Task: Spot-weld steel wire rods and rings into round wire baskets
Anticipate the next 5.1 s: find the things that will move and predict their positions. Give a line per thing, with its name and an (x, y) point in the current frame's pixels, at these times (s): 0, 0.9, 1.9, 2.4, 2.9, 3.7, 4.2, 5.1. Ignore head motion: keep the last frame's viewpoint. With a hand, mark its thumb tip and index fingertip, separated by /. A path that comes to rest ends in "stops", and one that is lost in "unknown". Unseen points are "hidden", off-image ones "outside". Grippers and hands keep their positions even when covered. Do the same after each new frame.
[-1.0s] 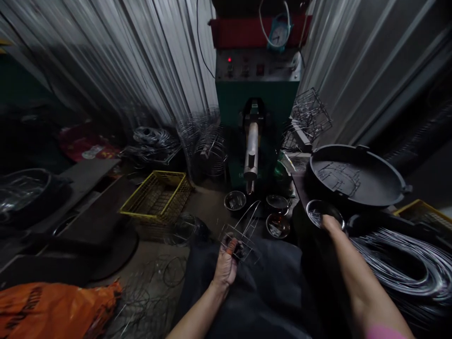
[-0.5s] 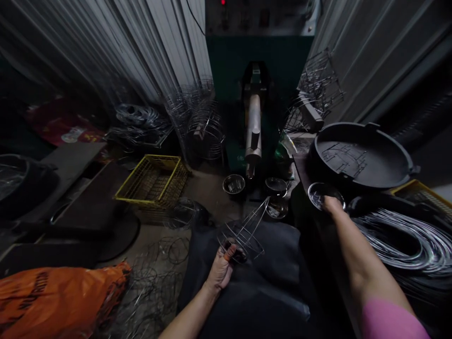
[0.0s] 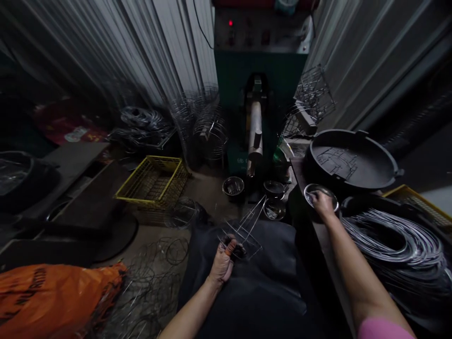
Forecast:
round wire basket frame: (242, 234) (240, 241) (249, 238) (249, 239) (249, 233) (242, 197) (239, 196) (236, 197)
left hand: (234, 242)/(232, 238) (229, 250)/(231, 245) (254, 228)/(245, 227) (254, 227)/(244, 225) (255, 221)/(245, 220) (254, 189)/(245, 187) (255, 183)/(247, 182) (236, 212)/(233, 207)
right hand: (303, 197)/(301, 197) (257, 219)/(259, 227) (256, 221)/(256, 227) (256, 220)/(254, 226) (256, 215)/(257, 222) (256, 183)/(255, 188) (257, 178)/(257, 183) (252, 215)/(247, 213)

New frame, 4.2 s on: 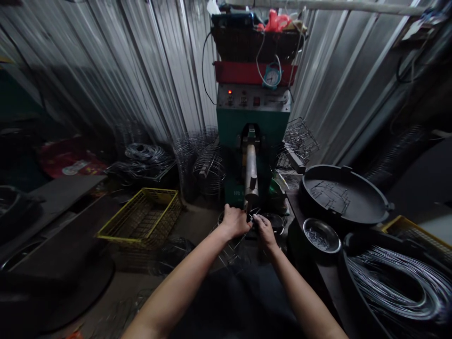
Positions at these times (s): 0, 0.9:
left hand: (252, 221)/(244, 219) (233, 256)/(230, 249)
right hand: (254, 215)/(254, 221) (251, 259)/(244, 257)

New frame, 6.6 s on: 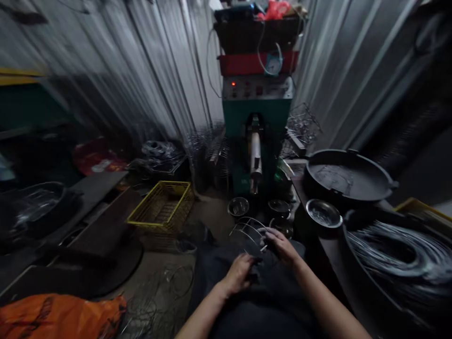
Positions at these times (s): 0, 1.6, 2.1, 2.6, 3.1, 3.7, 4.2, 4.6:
round wire basket frame: (250, 239) hidden hidden hidden (243, 235) (254, 242) (245, 229) (248, 223)

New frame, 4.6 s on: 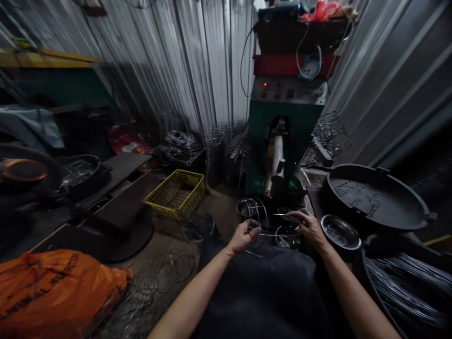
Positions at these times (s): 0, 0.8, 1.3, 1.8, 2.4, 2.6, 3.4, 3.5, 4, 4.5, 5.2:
round wire basket frame: (260, 226) (269, 217) (269, 214) (268, 212) (268, 215) (269, 213) (269, 208) (269, 208) (269, 206) (269, 207) (277, 248)
left hand: (262, 228)/(261, 228) (266, 213)/(264, 215) (265, 210)/(264, 211) (265, 208)/(264, 209) (266, 207)/(265, 208) (266, 207)/(264, 207) (265, 202)/(263, 204) (265, 201)/(263, 203) (265, 199)/(263, 201) (265, 198)/(263, 201) (241, 225)/(252, 230)
right hand: (293, 217)/(288, 215) (288, 204)/(282, 203) (287, 201)/(281, 199) (286, 200)/(281, 199) (276, 222)/(272, 218) (289, 213)/(285, 210) (284, 203)/(281, 203) (284, 202)/(281, 202) (284, 200)/(281, 201) (283, 200)/(280, 201) (324, 254)/(316, 255)

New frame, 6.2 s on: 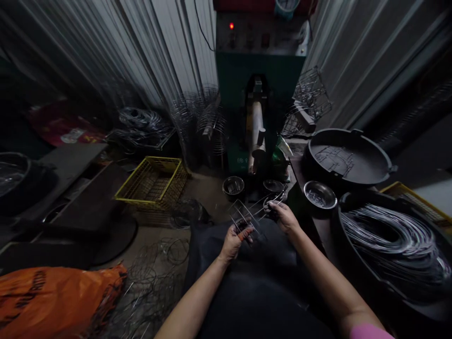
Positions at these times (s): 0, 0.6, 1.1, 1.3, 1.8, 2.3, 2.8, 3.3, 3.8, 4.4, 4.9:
round wire basket frame: (254, 218) (257, 197) (255, 184) (255, 179) (255, 177) (253, 176) (256, 177) (254, 178) (253, 178) (255, 189) (242, 223)
left hand: (251, 227)/(250, 220) (255, 202)/(253, 198) (254, 186)/(250, 188) (253, 182)/(250, 185) (254, 178)/(250, 181) (254, 178)/(250, 180) (255, 180)/(252, 180) (250, 175)/(248, 177) (250, 172)/(248, 175) (242, 189)/(240, 190) (206, 224)/(212, 223)
right hand: (269, 203)/(269, 204) (270, 185)/(272, 187) (266, 171)/(268, 172) (265, 167)/(267, 169) (264, 164)/(266, 166) (264, 164)/(266, 167) (268, 165)/(267, 165) (262, 162)/(262, 163) (261, 161)/(262, 162) (260, 178)/(259, 175) (279, 203)/(276, 194)

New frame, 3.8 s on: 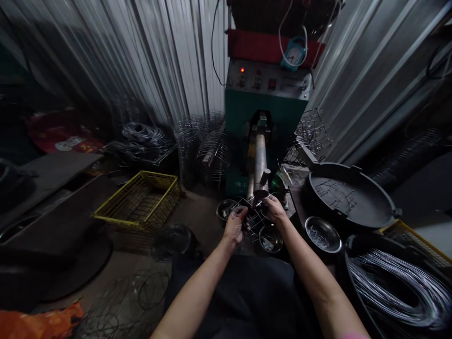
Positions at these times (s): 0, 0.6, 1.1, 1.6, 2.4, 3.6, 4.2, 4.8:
round wire basket frame: (252, 214) (253, 228) (235, 279) (229, 317) (233, 308) (243, 271) (247, 263) (251, 260)
left hand: (249, 208)/(246, 209) (238, 227)/(237, 226) (190, 275)/(198, 273) (210, 258)/(218, 235) (229, 246)/(232, 238) (238, 221)/(247, 215) (238, 216)/(248, 208) (238, 216)/(248, 213)
right hand: (262, 195)/(262, 195) (260, 216)/(259, 211) (282, 258)/(278, 243) (242, 260)/(248, 258) (252, 246)/(249, 248) (262, 223)/(256, 218) (262, 214)/(256, 208) (262, 213)/(255, 207)

